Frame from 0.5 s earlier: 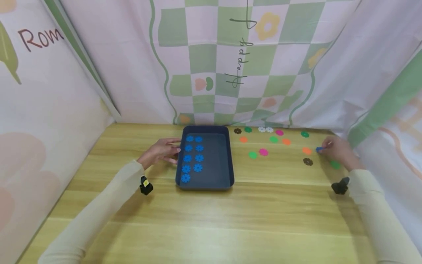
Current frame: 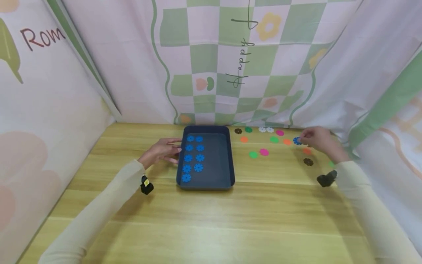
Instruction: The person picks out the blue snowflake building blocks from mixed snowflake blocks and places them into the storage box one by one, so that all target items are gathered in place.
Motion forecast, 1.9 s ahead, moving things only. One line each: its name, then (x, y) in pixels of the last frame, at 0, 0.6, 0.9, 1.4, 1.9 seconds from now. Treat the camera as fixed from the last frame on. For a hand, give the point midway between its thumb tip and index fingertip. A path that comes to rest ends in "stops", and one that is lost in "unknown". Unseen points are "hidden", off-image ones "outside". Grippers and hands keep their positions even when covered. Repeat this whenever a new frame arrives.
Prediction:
blue snowflake block: (297, 141) (242, 143) (216, 159) (201, 176) (198, 178)
right hand: (308, 140) (253, 142) (227, 156) (211, 173) (210, 171)

